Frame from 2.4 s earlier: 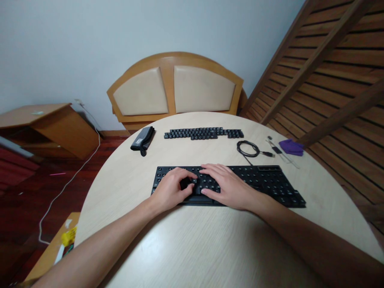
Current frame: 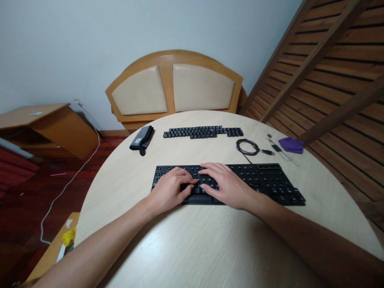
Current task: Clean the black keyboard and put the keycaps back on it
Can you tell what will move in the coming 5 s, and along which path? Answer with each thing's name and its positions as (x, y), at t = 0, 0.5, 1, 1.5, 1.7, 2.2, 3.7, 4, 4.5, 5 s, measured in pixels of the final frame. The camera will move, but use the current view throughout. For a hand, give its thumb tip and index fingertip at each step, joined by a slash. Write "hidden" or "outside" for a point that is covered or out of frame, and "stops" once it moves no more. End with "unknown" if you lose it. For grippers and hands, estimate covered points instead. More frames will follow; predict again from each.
left hand: (192, 186)/(198, 184) (195, 190)/(199, 184) (194, 190)/(197, 187) (191, 186)/(195, 186) (191, 185)/(194, 186) (192, 186)/(195, 186) (188, 209)/(195, 187) stops
right hand: (202, 185)/(198, 175) (204, 184)/(198, 175) (203, 184)/(199, 174) (201, 184)/(199, 174) (198, 185)/(199, 174) (200, 179)/(198, 174) (207, 175)/(201, 173) stops

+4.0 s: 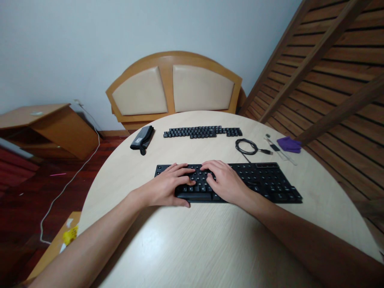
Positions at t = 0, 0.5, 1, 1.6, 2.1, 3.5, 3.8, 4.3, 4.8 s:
black keycap: (191, 137) (191, 137) (191, 137) (191, 137) (191, 136) (199, 179) (199, 180) (198, 185) (197, 189)
left hand: (188, 207)/(195, 185) (189, 209)/(194, 186) (189, 208)/(193, 186) (193, 207)/(199, 173) stops
right hand: (209, 173)/(201, 172) (210, 173)/(201, 171) (209, 174)/(201, 171) (200, 154)/(197, 151) (192, 147)/(189, 141) (200, 182)/(197, 180) (200, 183)/(196, 181) (199, 184)/(197, 183) (200, 178)/(197, 165)

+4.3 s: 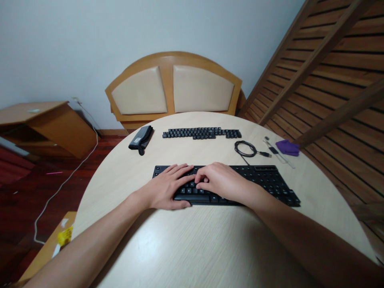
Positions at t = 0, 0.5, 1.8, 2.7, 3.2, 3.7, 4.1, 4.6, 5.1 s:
black keycap: (194, 138) (194, 138) (194, 138) (194, 138) (194, 138) (194, 138) (194, 138) (205, 164) (208, 175)
left hand: (189, 208)/(197, 176) (189, 208)/(198, 176) (190, 208)/(198, 176) (190, 208)/(198, 176) (190, 208)/(198, 176) (190, 208)/(199, 180) (190, 207)/(199, 180) (192, 202)/(199, 178) (206, 178)/(209, 173)
right hand: (198, 185)/(196, 185) (198, 180)/(196, 166) (199, 183)/(195, 167) (198, 182)/(194, 168) (199, 174)/(194, 166) (196, 150)/(191, 138) (195, 147)/(191, 144) (206, 166)/(200, 158) (210, 178)/(205, 164)

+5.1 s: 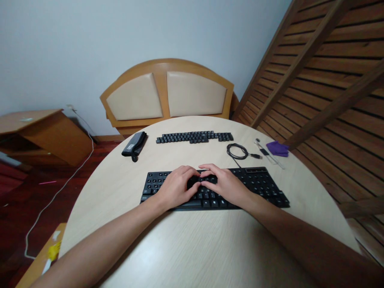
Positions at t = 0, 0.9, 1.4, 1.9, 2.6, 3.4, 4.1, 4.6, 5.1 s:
black keycap: (199, 179) (198, 180) (197, 179) (195, 187) (195, 191) (194, 190) (195, 191) stops
left hand: (199, 182)/(201, 177) (196, 183)/(201, 179) (196, 180)/(197, 179) (196, 188)/(194, 186) (195, 192)/(201, 192) (193, 188)/(198, 186) (195, 191)/(197, 190) (194, 189)/(198, 191) (195, 189)/(195, 191)
right hand: (203, 182)/(198, 168) (201, 182)/(201, 168) (203, 179)/(199, 174) (206, 211)/(194, 179) stops

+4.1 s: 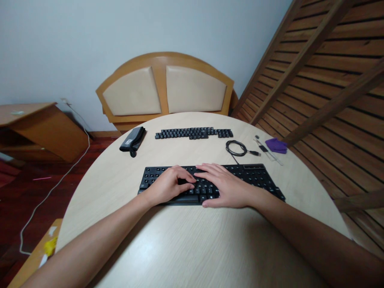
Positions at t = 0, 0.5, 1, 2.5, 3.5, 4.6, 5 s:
black keycap: (191, 138) (191, 138) (191, 138) (191, 138) (191, 138) (197, 156) (203, 178)
left hand: (195, 186)/(196, 185) (194, 185)/(198, 187) (194, 184)/(195, 187) (192, 185)/(193, 187) (195, 184)/(194, 166) stops

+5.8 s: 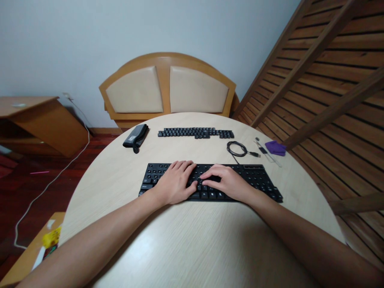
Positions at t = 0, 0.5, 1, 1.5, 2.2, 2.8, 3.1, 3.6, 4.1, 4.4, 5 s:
black keycap: (196, 137) (196, 137) (196, 137) (196, 137) (196, 137) (196, 137) (196, 137) (197, 138) (198, 139) (201, 153) (207, 174)
left hand: (197, 182)/(197, 166) (198, 181)/(198, 166) (198, 181)/(197, 166) (198, 181)/(198, 166) (199, 182)/(198, 166) (200, 183)/(199, 166) (200, 184)/(199, 167) (200, 184)/(199, 168) (200, 183)/(199, 168) (200, 183)/(201, 168) (199, 185)/(204, 174)
right hand: (203, 183)/(200, 180) (202, 183)/(198, 182) (203, 183)/(200, 185) (205, 177)/(201, 170) (202, 178)/(200, 167) (202, 178)/(200, 167) (206, 164)/(202, 162) (196, 145)/(192, 138) (198, 146)/(195, 144) (203, 154)/(199, 153) (211, 176)/(206, 174)

